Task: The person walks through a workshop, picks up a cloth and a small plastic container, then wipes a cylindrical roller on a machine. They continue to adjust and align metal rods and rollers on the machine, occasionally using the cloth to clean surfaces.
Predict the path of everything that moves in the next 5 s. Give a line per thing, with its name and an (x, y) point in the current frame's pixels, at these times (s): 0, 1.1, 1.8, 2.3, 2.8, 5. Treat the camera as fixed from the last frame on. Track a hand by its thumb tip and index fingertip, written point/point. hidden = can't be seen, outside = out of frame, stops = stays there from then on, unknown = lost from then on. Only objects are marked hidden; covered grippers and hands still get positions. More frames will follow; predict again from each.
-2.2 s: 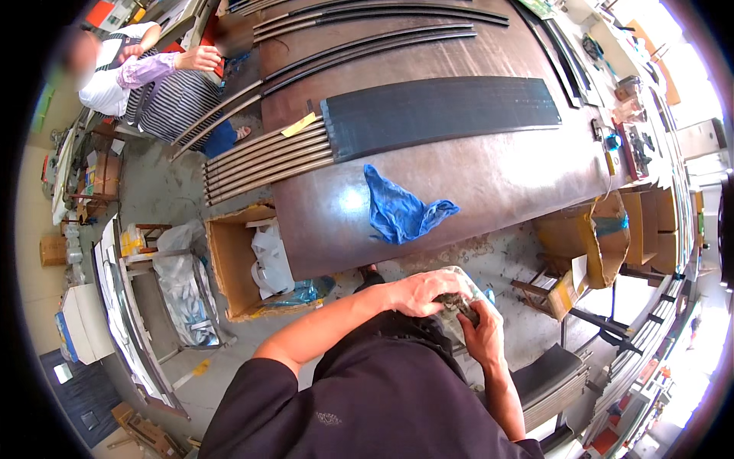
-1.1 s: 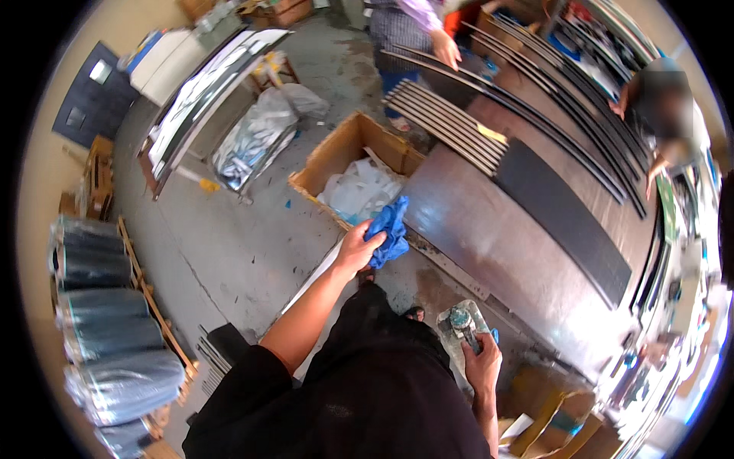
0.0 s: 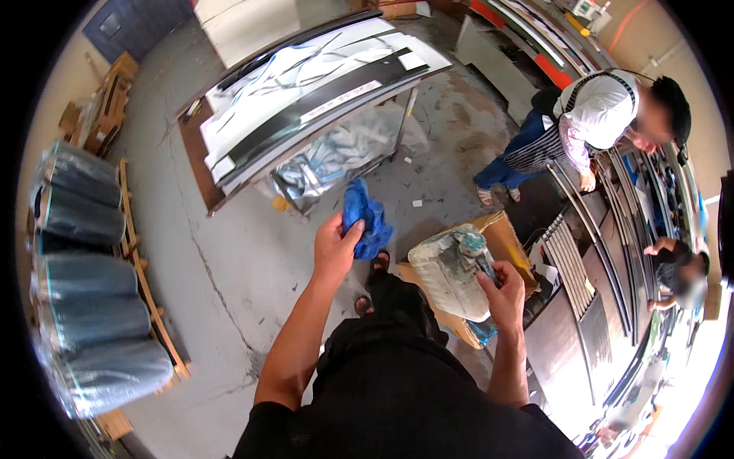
blue cloth: (365, 218) (461, 64) (520, 44) (560, 37) (600, 51) (600, 69)
dirty plastic jug: (453, 271) (487, 101) (533, 76) (551, 87) (553, 106) hidden
left hand: (361, 219)/(364, 215) (461, 58)/(461, 60) (518, 38)/(515, 37) (561, 31)/(560, 32) (603, 46)/(603, 42) (553, 39)/(552, 39)
right hand: (479, 277)/(488, 271) (495, 102)/(502, 109) (536, 77)/(541, 83) (554, 90)/(557, 94) (554, 107)/(555, 111) (592, 51)/(598, 50)

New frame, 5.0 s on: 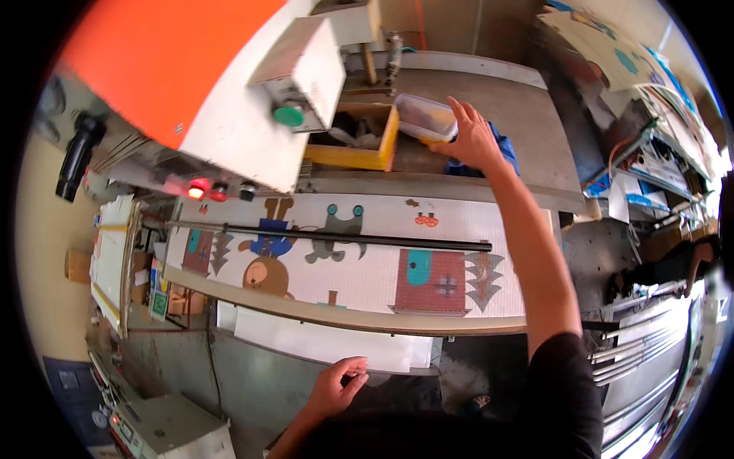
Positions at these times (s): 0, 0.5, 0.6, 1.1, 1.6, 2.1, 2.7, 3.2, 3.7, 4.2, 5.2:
clear plastic container: (424, 122) (446, 107) (478, 129) (215, 409) (159, 416) (109, 378) (91, 338) (88, 309) (93, 283) stops
clear lid with blue seal: (425, 114) (439, 106) (470, 127) (217, 405) (162, 414) (111, 377) (94, 337) (92, 308) (99, 282) (101, 282) (93, 275)
maroon cloth: hidden hidden hidden (219, 406) (161, 416) (110, 379) (93, 339) (90, 308) (96, 282) stops
left hand: (363, 377)/(362, 361) (335, 384)/(331, 370) (330, 382)/(327, 367) (210, 404)/(221, 390) (164, 424)/(168, 422) (113, 389)/(118, 390) (89, 342)/(92, 341) (88, 308)/(89, 306) (93, 281)/(94, 276) (94, 287)/(98, 285) (95, 284)/(95, 280)
right hand: (444, 144)/(453, 108) (451, 120)/(447, 86) (449, 148)/(441, 104) (243, 421)/(202, 389) (165, 413)/(145, 402) (111, 374)/(98, 360) (93, 334)/(94, 326) (92, 310)/(94, 308) (98, 286)/(100, 287) (97, 276)/(102, 277) (94, 282)/(95, 281)

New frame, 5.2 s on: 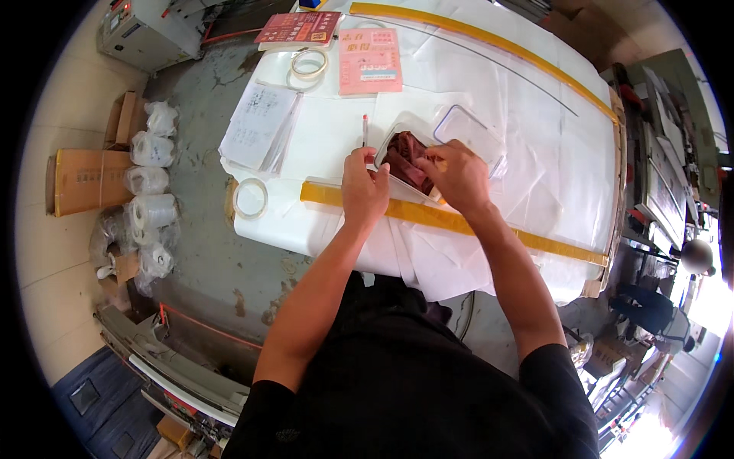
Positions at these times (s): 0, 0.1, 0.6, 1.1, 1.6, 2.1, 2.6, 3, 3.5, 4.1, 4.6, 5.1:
clear plastic container: (408, 161) (410, 158) (423, 173) (436, 179) stops
maroon cloth: (407, 160) (407, 158) (432, 150) (428, 155) (428, 153) (422, 160) (429, 165) (418, 169) (424, 165) (427, 158) (421, 155) (420, 158)
left hand: (386, 167)/(372, 150) (388, 167)/(373, 150) (408, 180)/(395, 145) (419, 155)/(424, 148) (418, 145)/(411, 123) (394, 153)/(394, 136) (412, 165)/(410, 139) (415, 152)/(412, 146) (415, 128)/(411, 113) (430, 136)/(416, 117) (434, 150)/(427, 133) (434, 164)/(426, 140)
right hand: (428, 162)/(431, 157) (423, 159)/(427, 154) (482, 119)/(476, 115) (463, 148)/(460, 129) (440, 164)/(438, 145) (449, 162)/(441, 141) (446, 158)/(438, 145) (432, 171)/(431, 157) (436, 187)/(442, 171) (444, 161)/(442, 153) (445, 178)/(449, 157) (445, 167)/(439, 158)

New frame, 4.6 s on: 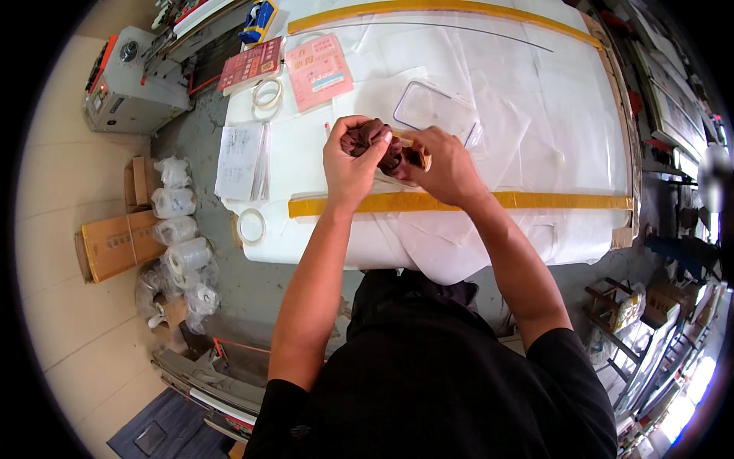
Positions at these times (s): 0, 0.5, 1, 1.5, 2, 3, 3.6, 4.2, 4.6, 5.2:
clear plastic container: (395, 163) (395, 163) (395, 163) (395, 163) (395, 163) (395, 163) (398, 159) (402, 163) (400, 176) (399, 189)
maroon cloth: (376, 146) (379, 148) (370, 143) (367, 143) (370, 142) (367, 139) (364, 137) (361, 127) (364, 129) (370, 131)
left hand: (385, 137)/(373, 123) (392, 150)/(378, 130) (387, 147)/(377, 120) (389, 143)/(376, 130) (392, 139)/(385, 127) (379, 122)/(365, 139) (379, 125)/(368, 138) (381, 121)/(364, 134) (384, 121)/(367, 134) (388, 129)/(371, 140)
right hand: (410, 160)/(407, 138) (409, 150)/(401, 142) (406, 156)/(401, 135) (389, 156)/(386, 143) (409, 157)/(405, 145) (382, 160)/(391, 146) (411, 174)/(408, 141) (404, 199)/(398, 195) (384, 215)/(385, 213) (424, 177)/(414, 170)

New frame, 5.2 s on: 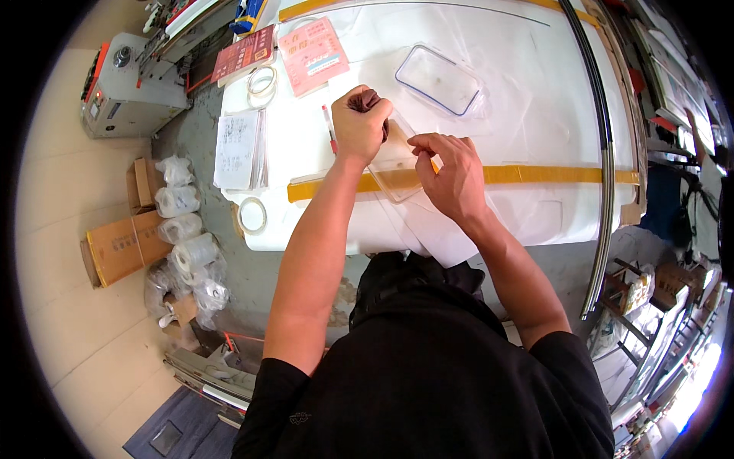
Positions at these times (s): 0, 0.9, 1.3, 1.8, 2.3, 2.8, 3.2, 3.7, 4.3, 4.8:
maroon cloth: (367, 108) (370, 110) (371, 108) (377, 106) (381, 111) (386, 119) (404, 127) (441, 99) (219, 298) (226, 425)
left hand: (386, 105)/(368, 117) (388, 105)/(374, 118) (386, 105)/(370, 117) (394, 103)/(380, 115) (390, 87)/(387, 89) (345, 98)/(371, 92) (304, 110)/(331, 80) (328, 152)/(309, 134) (259, 381)/(263, 373) (314, 450)/(319, 447)
right hand: (426, 152)/(415, 145) (395, 157)/(398, 135) (388, 151)/(387, 116) (394, 146)/(395, 112) (396, 137)/(402, 99) (379, 130)/(389, 90) (407, 120)/(406, 82) (432, 94)/(437, 64) (196, 295)/(203, 294) (216, 428)/(217, 427)

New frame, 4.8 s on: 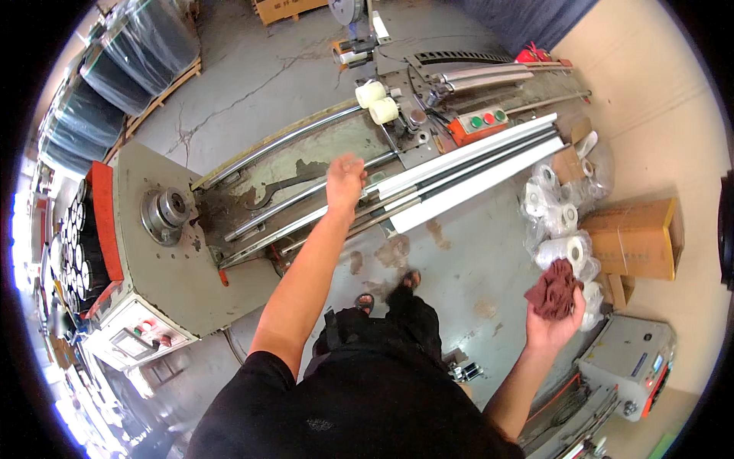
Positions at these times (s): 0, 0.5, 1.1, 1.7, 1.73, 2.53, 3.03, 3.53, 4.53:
maroon cloth: (554, 290) (478, 123) (434, 95) (384, 107) (382, 110) (380, 113) (395, 108) (378, 109) (386, 106)
cream cylindrical roller: (384, 110) (384, 110) (384, 110) (373, 117) stops
left hand: (359, 164)/(352, 159) (339, 94)/(337, 101) (315, 101)/(312, 106) (361, 118)/(374, 135) (362, 120)/(375, 137) (372, 120)/(376, 137) stops
right hand: (576, 288)/(573, 270) (494, 110)/(479, 105) (443, 78)/(425, 81) (383, 110)/(380, 97) (379, 116)/(375, 100) (383, 121)/(373, 102) (386, 95)/(389, 97) (376, 109)/(373, 103) (383, 106)/(379, 101)

